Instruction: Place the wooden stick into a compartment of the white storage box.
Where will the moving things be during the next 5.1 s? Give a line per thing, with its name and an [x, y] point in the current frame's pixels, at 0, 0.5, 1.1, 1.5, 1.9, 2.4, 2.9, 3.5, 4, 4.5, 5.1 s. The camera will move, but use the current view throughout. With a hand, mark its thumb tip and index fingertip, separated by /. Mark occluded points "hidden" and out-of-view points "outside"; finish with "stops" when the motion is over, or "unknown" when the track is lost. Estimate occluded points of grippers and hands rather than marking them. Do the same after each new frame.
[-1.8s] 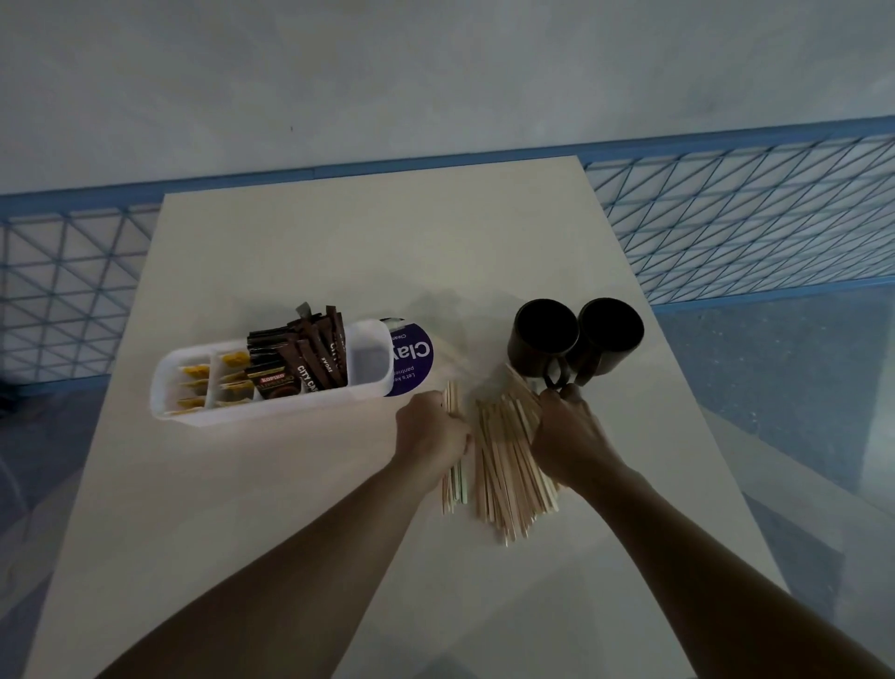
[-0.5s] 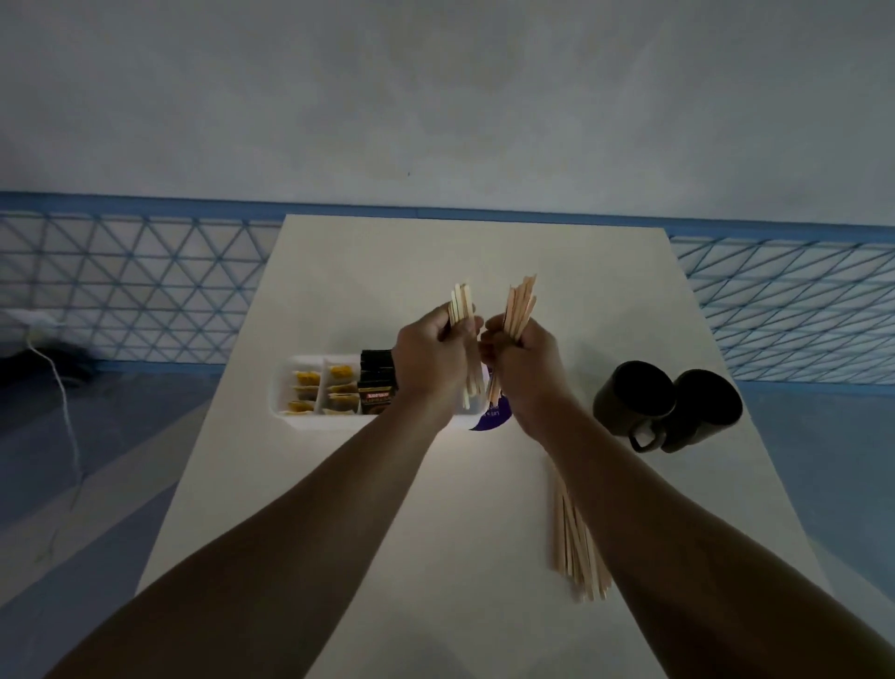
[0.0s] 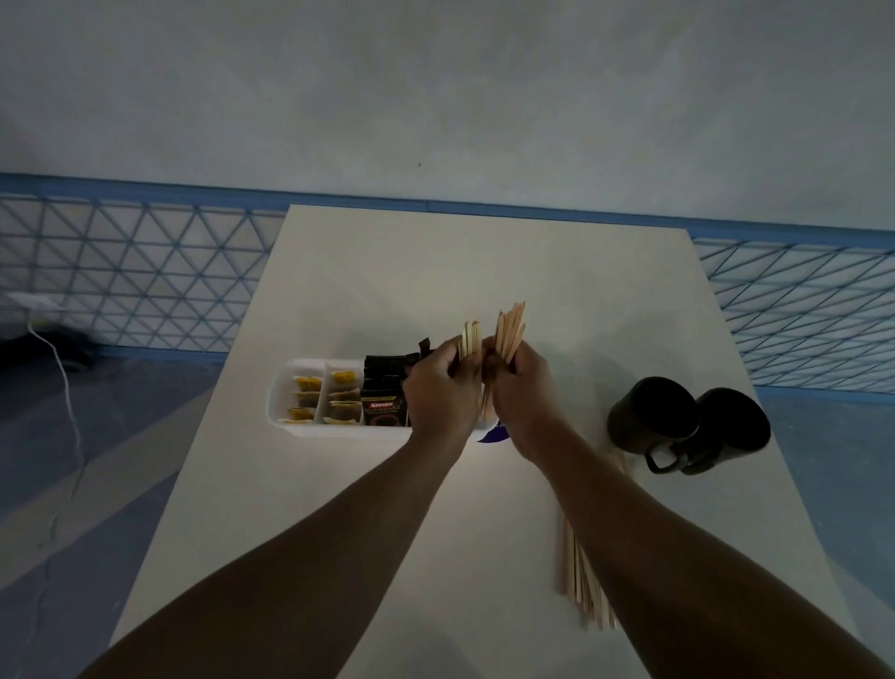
bunch of wooden stir sticks: [505, 350] [481, 357] [487, 378] [487, 378] [487, 378] [487, 378] [487, 378] [487, 378] [487, 378] hidden hidden
bunch of wooden stir sticks: hidden hidden hidden hidden hidden [576, 545] [563, 544] [536, 514] [526, 434] [477, 350] [469, 362]
bunch of wooden stir sticks: hidden hidden hidden hidden hidden [637, 532] [644, 533] [632, 500] [558, 412] [514, 348] [492, 357]
left hand: [476, 347]/[477, 339] [469, 349]/[463, 324] [514, 378]/[510, 373] [562, 479]/[545, 474] [608, 532]/[565, 511] [586, 526]/[562, 508] [560, 508]/[559, 518] [538, 495]/[542, 493] [531, 427]/[542, 413] [487, 335]/[489, 326] [474, 360]/[474, 357]
right hand: [495, 362]/[475, 358] [486, 367]/[481, 337] [547, 410]/[539, 394] [632, 491]/[619, 477] [635, 505]/[636, 481] [640, 511]/[628, 519] [650, 514]/[634, 517] [638, 502]/[620, 501] [564, 436]/[537, 425] [502, 352]/[489, 327] [487, 376]/[463, 352]

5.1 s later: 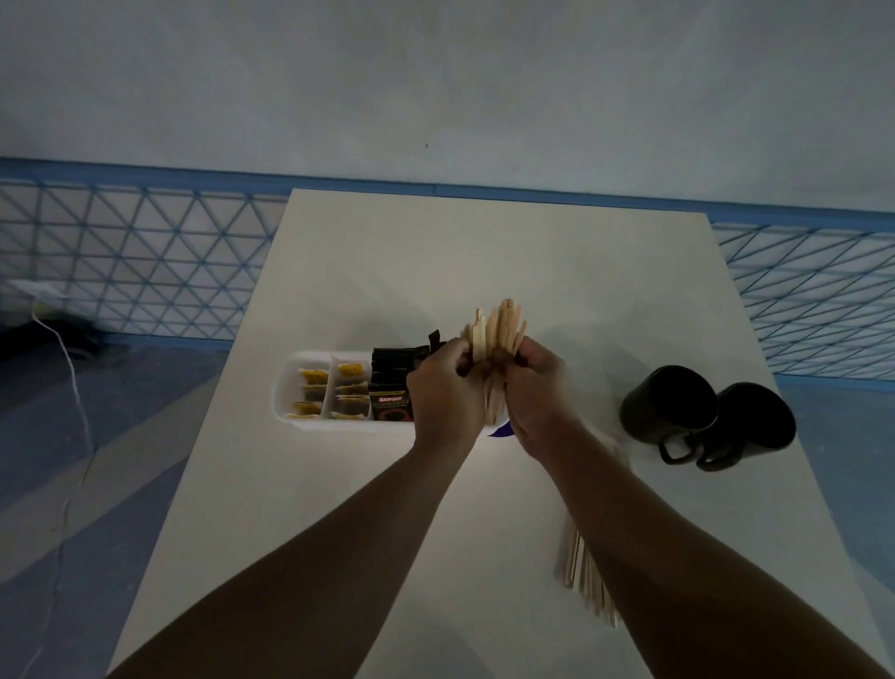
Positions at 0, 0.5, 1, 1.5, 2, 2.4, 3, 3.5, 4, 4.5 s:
bunch of wooden stir sticks: hidden hidden hidden hidden hidden hidden [583, 539] [563, 533] [551, 516] [547, 502]
bunch of wooden stir sticks: hidden hidden hidden hidden hidden hidden [641, 534] [642, 528] [646, 507] [640, 484]
left hand: [487, 354]/[487, 351] [488, 349]/[483, 330] [470, 349]/[478, 332] [512, 384]/[504, 368] [583, 506]/[557, 481] [628, 539]/[576, 498] [588, 510]/[570, 503] [566, 505]/[562, 506] [542, 506]/[559, 506] [560, 496]/[560, 486]
right hand: [500, 370]/[476, 345] [514, 365]/[493, 353] [510, 374]/[497, 365] [541, 383]/[543, 363] [634, 492]/[637, 470] [638, 521]/[645, 518] [643, 508]/[640, 532] [646, 515]/[637, 524] [644, 504]/[635, 495] [634, 490]/[620, 481]

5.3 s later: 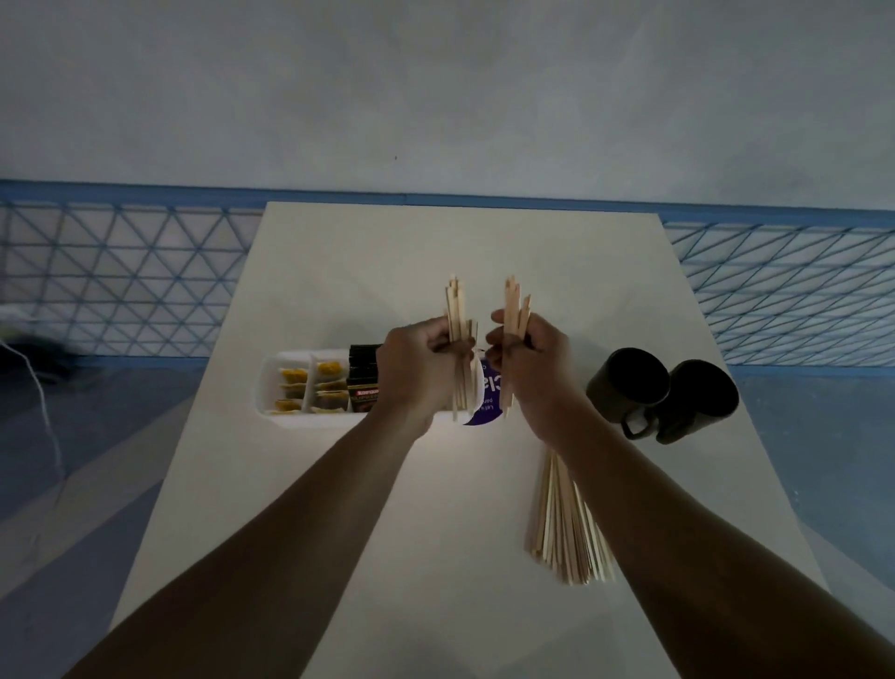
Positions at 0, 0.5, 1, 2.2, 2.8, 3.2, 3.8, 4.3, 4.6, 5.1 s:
bunch of wooden stir sticks: [457, 343] [445, 337] [453, 354] [450, 369] hidden hidden hidden hidden hidden hidden
bunch of wooden stir sticks: [513, 337] [480, 329] [469, 352] [461, 367] hidden hidden hidden hidden hidden hidden
bunch of wooden stir sticks: hidden hidden hidden hidden hidden hidden hidden [553, 508] [543, 504] [533, 500]
left hand: [466, 342]/[472, 326] [453, 334]/[451, 318] [454, 341]/[446, 326] [447, 341]/[456, 311] [475, 314]/[472, 296] [532, 402]/[534, 402] [579, 502]/[540, 461] [566, 476]/[541, 460] [550, 468]/[537, 466] [528, 484]/[530, 487]
right hand: [515, 347]/[493, 326] [481, 337]/[462, 318] [480, 353]/[463, 341] [477, 369]/[454, 332] [494, 374]/[494, 347] [561, 437]/[563, 417] [594, 489]/[597, 491] [597, 491]/[601, 510] [602, 488]/[606, 508] [606, 486]/[601, 503]

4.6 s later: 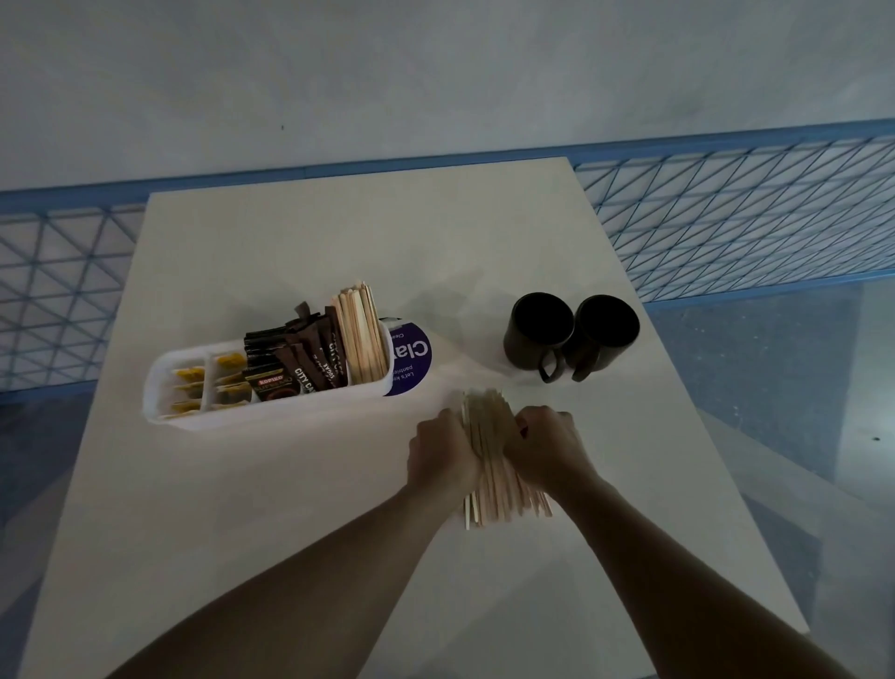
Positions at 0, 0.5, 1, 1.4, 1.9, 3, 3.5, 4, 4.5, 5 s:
bunch of wooden stir sticks: [468, 461] [457, 458] [436, 450] [429, 421] [355, 319] [349, 327] [351, 331] [352, 332] hidden hidden
bunch of wooden stir sticks: [520, 448] [528, 445] [523, 422] [482, 391] [401, 305] [371, 323] [371, 328] [371, 329] hidden hidden
left hand: [471, 425]/[460, 425] [450, 443]/[453, 446] [434, 445]/[440, 442] [435, 421]/[437, 404] [365, 319]/[369, 306] [343, 308]/[339, 295] [344, 291]/[345, 260] [344, 295]/[357, 291] [378, 298]/[376, 285] [467, 424]/[446, 407]
right hand: [521, 435]/[524, 453] [525, 432]/[521, 450] [531, 425]/[518, 439] [478, 397]/[457, 400] [398, 312]/[375, 300] [377, 313]/[357, 309] [385, 312]/[369, 262] [391, 318]/[366, 260] [426, 342]/[423, 275] [489, 413]/[489, 392]

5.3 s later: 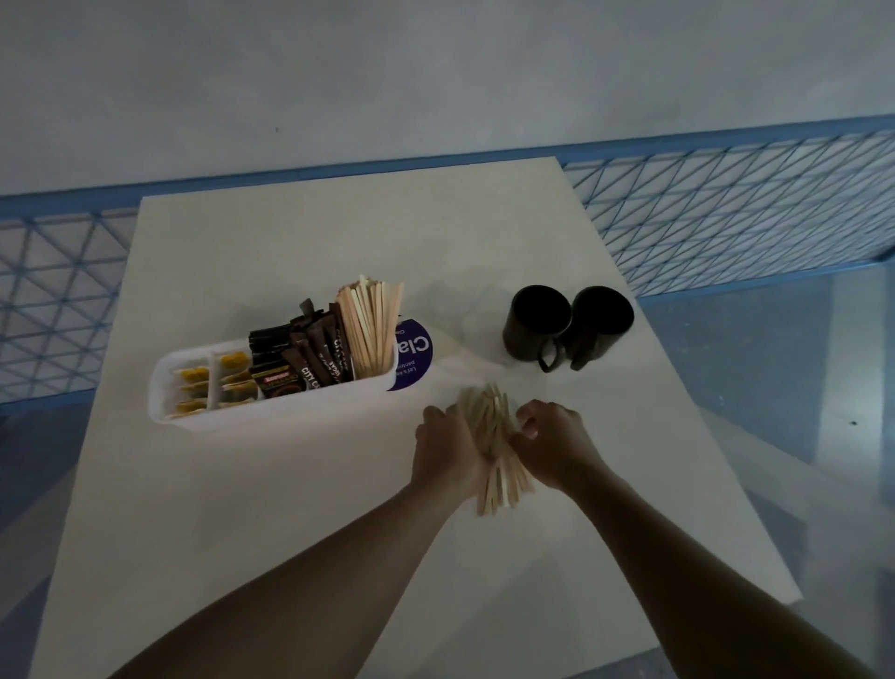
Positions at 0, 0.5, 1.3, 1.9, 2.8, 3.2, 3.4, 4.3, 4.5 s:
bunch of wooden stir sticks: [480, 448] [472, 448] [456, 440] [445, 440] [421, 422] [421, 401] [408, 358] [341, 321] [344, 320]
bunch of wooden stir sticks: [510, 448] [505, 442] [505, 431] [500, 427] [512, 407] [486, 383] [465, 359] [377, 299] [376, 310]
left hand: [501, 447]/[465, 418] [480, 438]/[458, 412] [445, 430]/[439, 420] [451, 438]/[436, 426] [430, 431]/[423, 428] [428, 393]/[443, 404] [411, 355]/[430, 365] [345, 311]/[348, 302] [349, 324]/[354, 323]
right hand: [512, 430]/[518, 419] [493, 437]/[511, 427] [513, 430]/[506, 430] [499, 426]/[502, 421] [512, 424]/[498, 408] [480, 380]/[464, 385] [457, 352]/[437, 357] [367, 303]/[344, 293] [370, 325]/[351, 320]

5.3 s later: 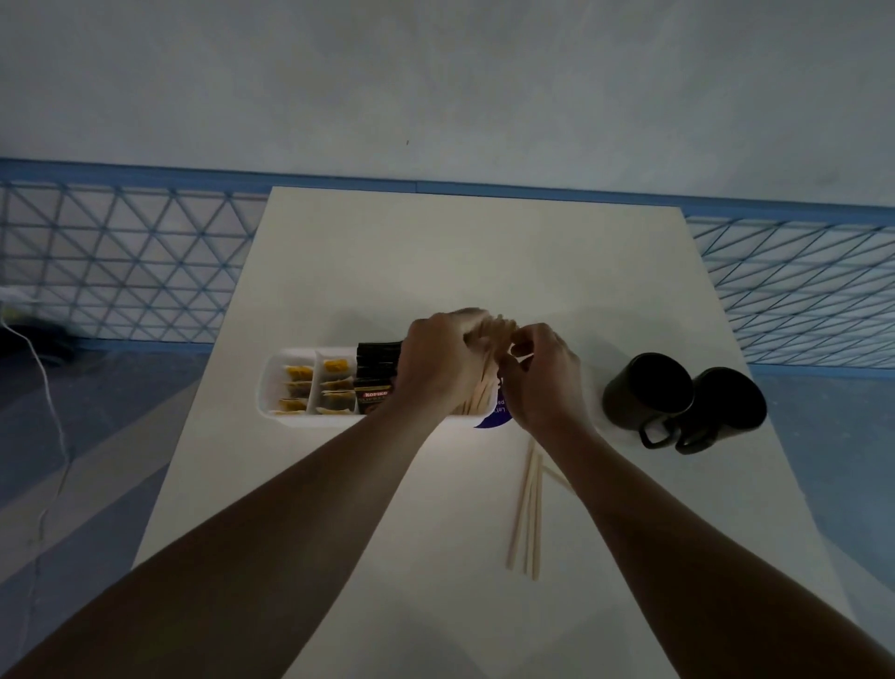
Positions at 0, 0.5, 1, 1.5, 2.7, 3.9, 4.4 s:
few wooden stir sticks: [520, 508] [520, 508] [520, 508] [520, 508] [520, 508] [512, 495] [510, 491]
few wooden stir sticks: [537, 517] [537, 517] [537, 517] [537, 517] [537, 517] [572, 538] [570, 518]
left hand: [494, 329]/[494, 332] [478, 306]/[465, 313] [472, 327]/[469, 303] [471, 340]/[469, 304] [539, 476]/[523, 467] [507, 510]/[494, 489] [508, 507]/[501, 497]
right hand: [507, 351]/[516, 340] [499, 354]/[486, 339] [484, 374]/[474, 326] [486, 375]/[482, 327] [553, 483]/[567, 464] [571, 511]/[568, 507] [567, 511]/[560, 504]

